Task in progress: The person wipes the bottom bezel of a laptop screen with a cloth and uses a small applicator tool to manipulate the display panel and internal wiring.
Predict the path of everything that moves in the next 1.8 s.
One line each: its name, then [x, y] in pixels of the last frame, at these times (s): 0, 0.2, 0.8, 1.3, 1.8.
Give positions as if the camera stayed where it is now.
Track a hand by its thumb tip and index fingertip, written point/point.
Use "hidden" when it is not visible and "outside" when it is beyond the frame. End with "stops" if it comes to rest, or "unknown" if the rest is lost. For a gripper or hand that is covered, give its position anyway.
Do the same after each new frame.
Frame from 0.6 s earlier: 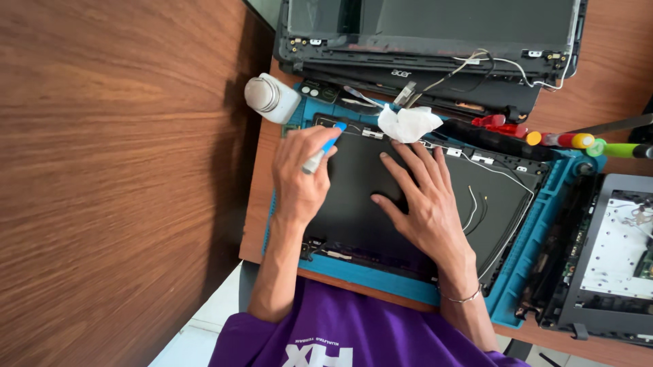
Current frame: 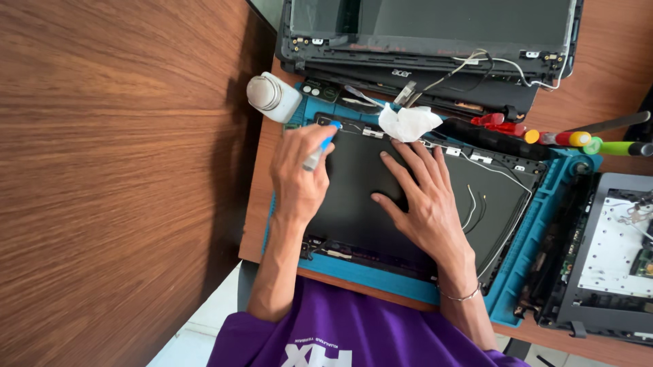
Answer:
small applicator tube with blue tip: [320, 147] [308, 148] [297, 147] [302, 147] [316, 149]
left hand: [331, 143]/[330, 128] [318, 142]/[318, 127] [308, 140]/[309, 124] [312, 140]/[312, 125] [326, 143]/[326, 128]

